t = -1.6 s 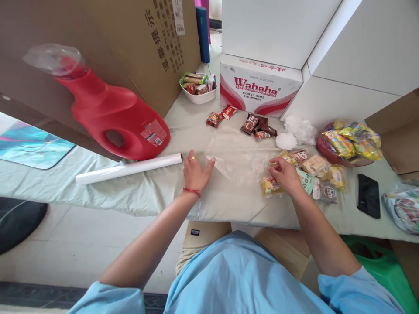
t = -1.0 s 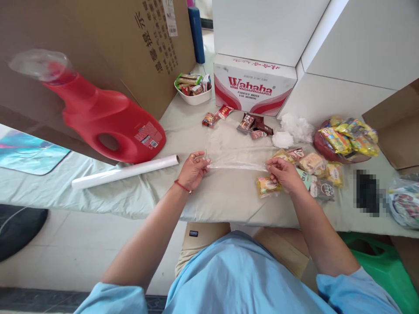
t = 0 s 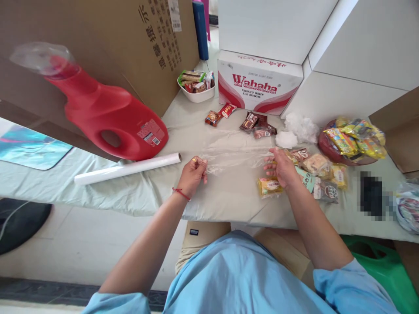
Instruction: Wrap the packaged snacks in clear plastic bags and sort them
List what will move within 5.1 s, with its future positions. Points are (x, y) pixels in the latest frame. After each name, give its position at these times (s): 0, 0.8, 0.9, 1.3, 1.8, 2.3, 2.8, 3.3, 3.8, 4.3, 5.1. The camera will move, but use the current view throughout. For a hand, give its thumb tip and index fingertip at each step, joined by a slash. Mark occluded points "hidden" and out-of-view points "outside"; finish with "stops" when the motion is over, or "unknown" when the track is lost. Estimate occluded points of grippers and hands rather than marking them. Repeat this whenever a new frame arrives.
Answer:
clear plastic wrap sheet: (237, 159) (236, 165) (236, 165) (238, 164) (238, 165) (238, 165) (240, 165) (240, 165) (236, 171) (236, 169) (229, 171)
right hand: (270, 150)/(270, 152) (268, 166)/(267, 159) (268, 168)/(266, 160) (265, 173)/(264, 164) (268, 175)/(267, 166) (268, 175)/(267, 174) (268, 175)/(267, 175) (268, 175)/(266, 176) (276, 162)/(274, 156) (258, 211)/(247, 198) (280, 176)/(275, 166)

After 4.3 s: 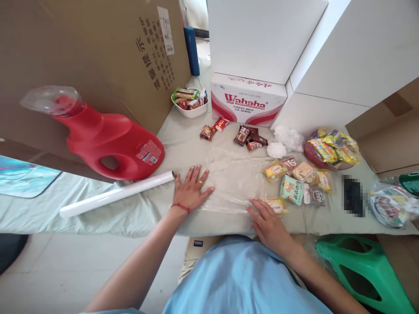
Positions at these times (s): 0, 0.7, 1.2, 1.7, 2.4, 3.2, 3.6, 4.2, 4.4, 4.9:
dark brown chocolate bar packets: (242, 135) (242, 135) (242, 135) (242, 138) (239, 160) (225, 186) (228, 185) (222, 188) (223, 189) (224, 174)
left hand: (212, 187)/(208, 171) (208, 199)/(215, 186) (209, 206)/(213, 189) (209, 206)/(213, 189) (211, 206)/(214, 189) (210, 205)/(214, 189) (210, 205)/(214, 188) stops
right hand: (256, 220)/(245, 208) (274, 186)/(269, 176) (261, 143)/(259, 137) (245, 133)/(237, 134) (240, 161)/(236, 163) (228, 194)/(226, 179) (233, 173)/(232, 172) (228, 194)/(225, 183) (232, 193)/(226, 185) (233, 177)/(227, 168)

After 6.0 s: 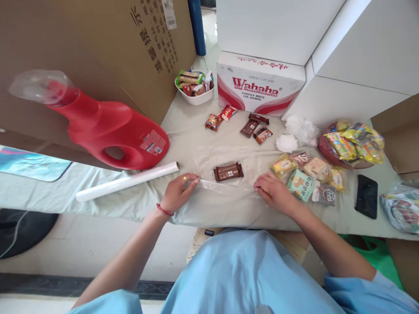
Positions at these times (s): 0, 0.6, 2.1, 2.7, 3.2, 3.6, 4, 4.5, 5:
dark brown chocolate bar packets: (228, 172) (228, 172) (223, 172) (231, 171) (227, 170) (231, 166) (236, 162) (263, 158) (264, 157)
left hand: (197, 182)/(198, 182) (200, 157)/(199, 161) (206, 167)/(203, 168) (237, 182)/(236, 171) (231, 185)/(236, 174) (232, 201)/(236, 192) (213, 207)/(219, 205) (210, 158)/(213, 155) (205, 108)/(200, 102)
right hand: (255, 191)/(251, 190) (254, 163)/(253, 164) (233, 178)/(220, 176) (247, 172)/(236, 168) (236, 163)/(235, 161) (210, 175)/(216, 166) (239, 166)/(237, 160) (273, 151)/(270, 149) (327, 216)/(323, 210)

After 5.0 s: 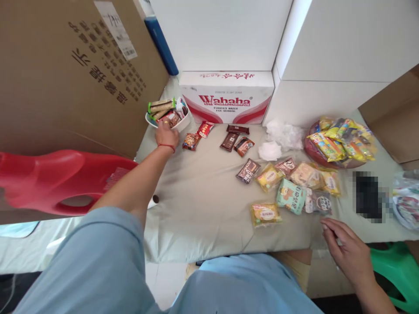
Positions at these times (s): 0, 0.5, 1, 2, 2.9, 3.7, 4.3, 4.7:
white plastic bowl: (168, 116) (207, 149) (230, 136) (229, 220) (228, 222) (223, 223) stops
bunch of assorted small snacks: (167, 111) (207, 145) (215, 144) (228, 142) stops
grey snack packet: (319, 203) (319, 203) (319, 203) (332, 201) (227, 210) (225, 203) (224, 209) (217, 207)
yellow cake packet: (265, 214) (265, 214) (265, 214) (265, 214) (265, 214) (267, 230) (223, 235) (219, 235)
left hand: (180, 129)/(174, 124) (219, 165)/(218, 165) (213, 145)/(203, 148) (218, 258)/(228, 258) (210, 239)/(219, 235) (231, 223)/(237, 217) (209, 217)/(217, 213) (209, 214)/(214, 208)
right hand: (325, 230)/(320, 223) (318, 234)/(311, 227) (330, 235)/(322, 228) (339, 206)/(346, 204) (243, 201)/(237, 192) (268, 234)/(268, 230) (223, 231)/(226, 227) (220, 237)/(222, 219)

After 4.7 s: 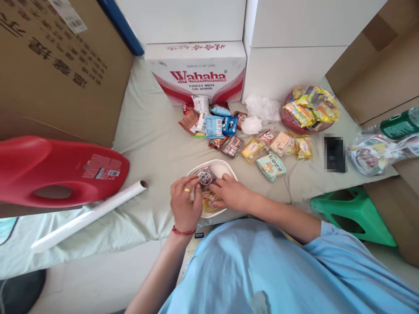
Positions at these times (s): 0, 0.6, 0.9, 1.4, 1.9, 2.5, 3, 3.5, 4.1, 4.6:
grey snack packet: (204, 178) (200, 181) (200, 177) (198, 180) (197, 180) (191, 190) stops
yellow cake packet: (209, 202) (207, 203) (214, 202) (212, 214) stops
mint green snack packet: (271, 166) (271, 166) (271, 166) (269, 166) (257, 169) (211, 174) (222, 181) (222, 187) (210, 182) (210, 182)
yellow cake packet: (252, 149) (252, 149) (252, 149) (252, 149) (252, 149) (252, 149) (252, 149) (249, 150) (220, 199) (221, 202)
left hand: (197, 186)/(202, 181) (193, 186)/(194, 173) (208, 194)/(215, 181) (210, 198)/(215, 190) (210, 196)/(214, 190) (219, 193)/(223, 179) (229, 192)/(227, 187) (227, 192)/(227, 181) (204, 194)/(218, 188) (212, 200)/(218, 186)
right hand: (211, 206)/(212, 192) (211, 191)/(211, 191) (213, 182)/(213, 180) (271, 167)/(275, 168) (258, 172)/(259, 168) (222, 180)/(220, 171) (263, 156)/(267, 158) (253, 150)/(259, 143) (226, 195)/(213, 202) (223, 195)/(215, 199)

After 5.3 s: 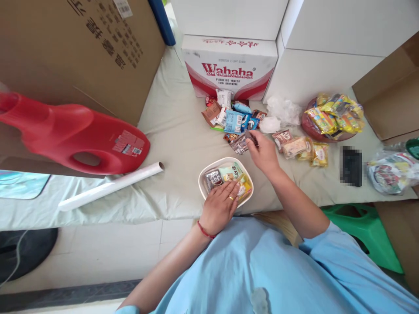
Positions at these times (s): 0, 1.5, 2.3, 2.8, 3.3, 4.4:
dark brown chocolate bar packets: (242, 143) (212, 177) (212, 179) (212, 176) (210, 174) (214, 176)
pale orange cracker packet: (295, 147) (296, 144) (253, 163) (230, 173) (231, 170) (231, 169)
brown and white snack packet: (282, 139) (282, 139) (282, 139) (282, 139) (282, 139) (282, 150)
left hand: (237, 198)/(243, 184) (217, 196)/(223, 185) (217, 196)/(223, 186) (215, 192)/(218, 179) (234, 185)/(232, 165) (216, 180)/(218, 168)
right hand: (245, 141)/(243, 134) (297, 147)/(293, 156) (256, 158)/(258, 164) (231, 169)/(236, 172) (245, 159)/(242, 161) (284, 147)/(283, 144)

